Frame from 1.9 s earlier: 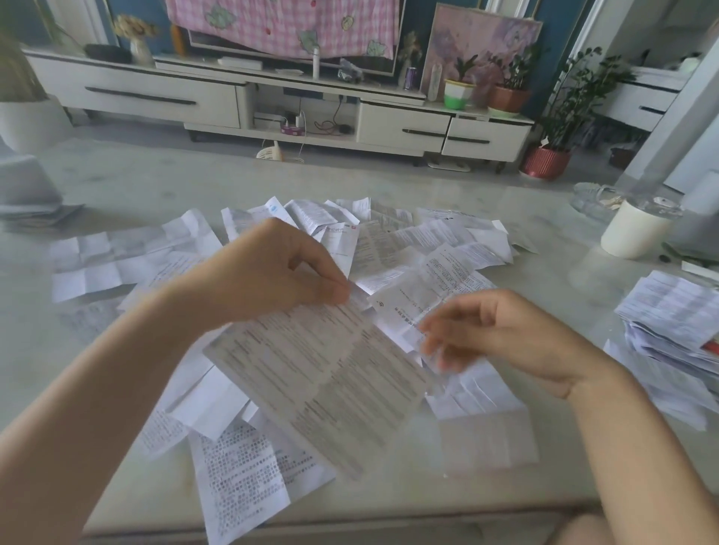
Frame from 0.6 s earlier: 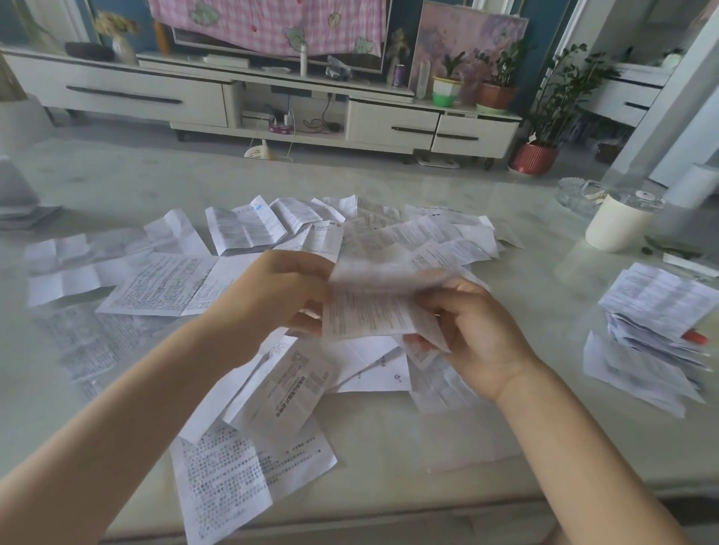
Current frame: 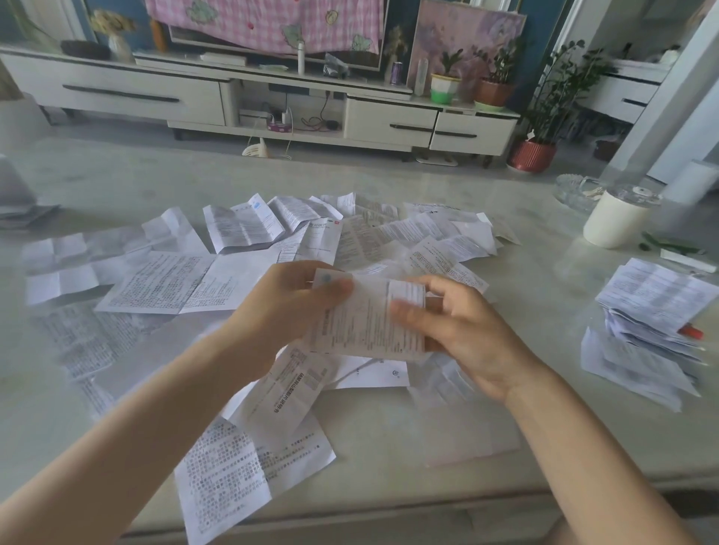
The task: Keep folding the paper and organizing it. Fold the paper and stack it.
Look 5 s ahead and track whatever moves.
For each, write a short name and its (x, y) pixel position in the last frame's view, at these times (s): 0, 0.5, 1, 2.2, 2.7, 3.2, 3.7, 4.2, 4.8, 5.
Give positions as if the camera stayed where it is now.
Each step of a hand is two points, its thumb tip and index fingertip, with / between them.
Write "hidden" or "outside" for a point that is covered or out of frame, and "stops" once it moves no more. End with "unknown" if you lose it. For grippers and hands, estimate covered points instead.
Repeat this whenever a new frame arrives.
small printed paper leaflet: (368, 316) (382, 300) (395, 314) (548, 329) (551, 332) (594, 329) (633, 351) (613, 377) (620, 376) (637, 364)
left hand: (348, 281)/(358, 292) (375, 289)/(381, 297) (380, 309)/(393, 311) (584, 312)/(576, 328) (557, 277)/(551, 324) (597, 273)/(595, 323) (612, 329)/(606, 345) (588, 374)/(597, 381) (618, 371)/(615, 359) (631, 337)/(640, 323)
right hand: (390, 300)/(380, 292) (399, 287)/(397, 292) (409, 319)/(390, 300) (568, 332)/(578, 334) (581, 302)/(586, 324) (636, 310)/(628, 346) (672, 346)/(694, 375) (642, 379)/(618, 372) (624, 387)/(611, 361) (704, 375)/(669, 354)

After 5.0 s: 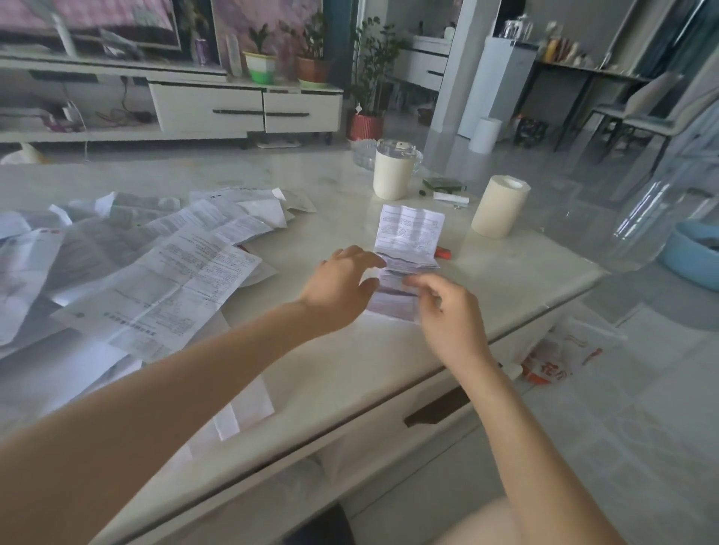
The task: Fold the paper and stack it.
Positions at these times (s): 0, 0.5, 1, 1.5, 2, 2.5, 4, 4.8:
printed paper leaflet with barcode: (163, 293) (163, 293) (178, 279) (88, 308) (22, 358) (28, 328) (115, 318) (330, 277)
left hand: (373, 273)/(383, 258) (204, 271)/(200, 241) (149, 272)/(148, 304) (39, 281)/(71, 301) outside outside/(24, 298) (110, 310)/(120, 305) (315, 240)/(320, 259)
right hand: (423, 289)/(402, 279) (305, 253)/(276, 251) (254, 256)/(235, 246) (132, 295)/(131, 282) (113, 310)/(39, 313) (72, 290)/(89, 292) (154, 304)/(150, 290) (353, 269)/(349, 268)

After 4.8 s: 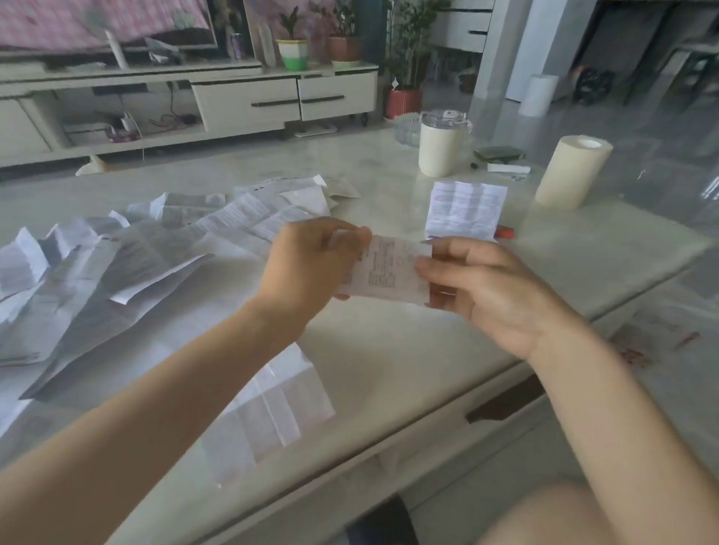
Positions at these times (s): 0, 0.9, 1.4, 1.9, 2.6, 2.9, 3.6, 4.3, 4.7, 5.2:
printed paper leaflet with barcode: (385, 269) (451, 288) (449, 283) (430, 275) (440, 289) (452, 284) stops
long printed paper leaflet: (152, 326) (152, 326) (152, 326) (152, 326) (152, 326) (152, 326) (152, 326) (152, 326) (169, 303) (27, 284)
left hand: (365, 228)/(372, 249) (447, 297)/(417, 264) (436, 278)/(437, 264) (414, 268)/(414, 272) (432, 284)/(425, 280) (442, 271)/(420, 259) (420, 235)/(420, 219) (210, 277)/(213, 259) (146, 283)/(159, 297) (131, 181)/(134, 157)
right hand: (409, 258)/(404, 258) (460, 289)/(484, 277) (460, 277)/(467, 238) (439, 259)/(426, 258) (476, 286)/(478, 284) (475, 272)/(481, 289) (506, 226)/(498, 230) (302, 248)/(293, 260) (269, 262)/(262, 273) (198, 242)/(213, 211)

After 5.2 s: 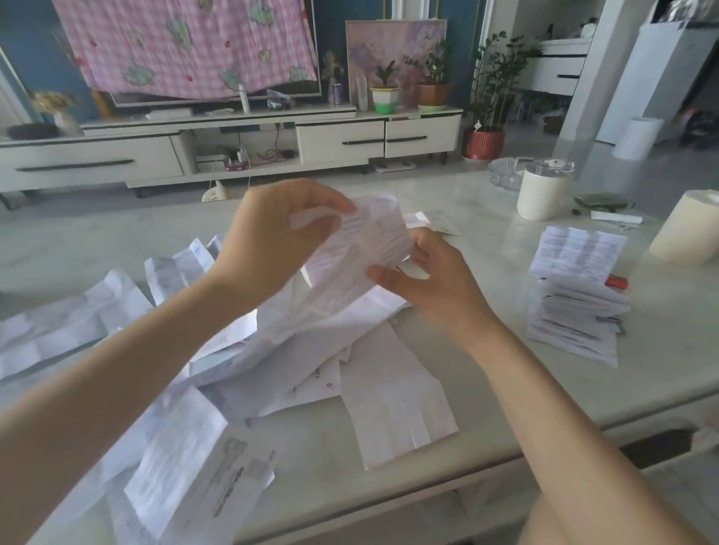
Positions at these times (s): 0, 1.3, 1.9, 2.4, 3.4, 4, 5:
long printed paper leaflet: (326, 287) (331, 261) (270, 270) (315, 224) (228, 329) (233, 305) (219, 345)
left hand: (337, 217)/(355, 202) (297, 182)/(292, 199) (228, 71)/(267, 160) (50, 21)/(279, 170) (250, 271)/(271, 266) (234, 336)/(254, 326) (160, 291)/(234, 319)
right hand: (366, 266)/(375, 242) (365, 186)/(383, 169) (328, 58)/(350, 66) (374, 42)/(388, 50) (312, 138)/(326, 142) (290, 327)/(277, 315) (265, 319)/(270, 305)

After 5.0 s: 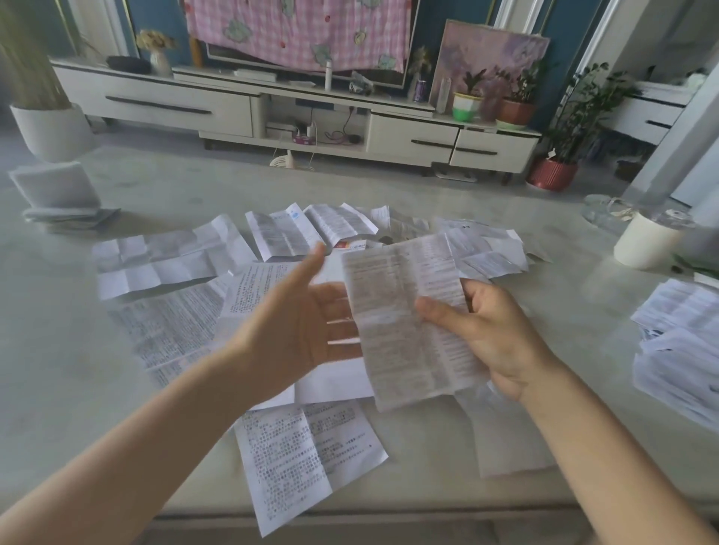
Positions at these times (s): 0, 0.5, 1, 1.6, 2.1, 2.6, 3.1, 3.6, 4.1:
long printed paper leaflet: (410, 320) (395, 324) (394, 341) (392, 375) (380, 361) (383, 355) (387, 361) (433, 371) (498, 407)
left hand: (337, 252)/(385, 295) (360, 311)/(367, 327) (369, 345)/(381, 344) (378, 338)/(389, 354) (383, 328)/(370, 338) (369, 307)/(372, 331) (384, 305)/(382, 336) (425, 307)/(431, 334) (521, 337)/(496, 359)
right hand: (418, 304)/(410, 290) (404, 316)/(395, 301) (404, 356)/(384, 338) (431, 363)/(403, 365) (397, 371)/(397, 349) (409, 319)/(404, 333) (415, 336)/(405, 342) (436, 328)/(472, 365) (520, 400)/(490, 375)

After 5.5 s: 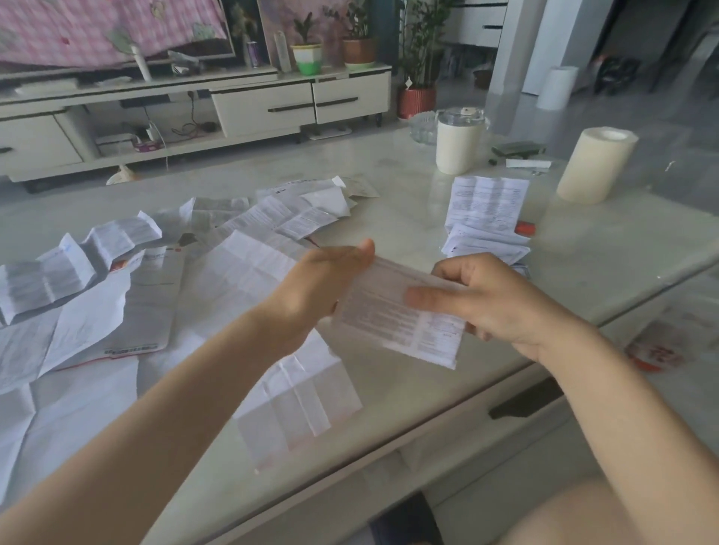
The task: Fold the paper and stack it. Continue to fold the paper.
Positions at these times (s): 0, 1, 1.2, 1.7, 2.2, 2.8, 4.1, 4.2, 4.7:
long printed paper leaflet: (401, 310) (554, 201) (527, 225) (488, 277) (490, 282) (491, 276) (507, 274) stops
left hand: (378, 235)/(380, 275) (468, 256)/(466, 233) (456, 289)/(466, 285) (467, 261)/(461, 254) (485, 297)/(469, 281) (493, 289)/(470, 283) (471, 257)/(478, 250) (475, 245)/(481, 239) (361, 258)/(369, 233)
right hand: (399, 295)/(432, 307) (568, 198)/(573, 206) (535, 219)/(540, 227) (489, 264)/(520, 253) (495, 263)/(508, 263) (512, 279)/(504, 281) (519, 254)/(509, 240) (528, 241)/(516, 228) (387, 221)/(373, 213)

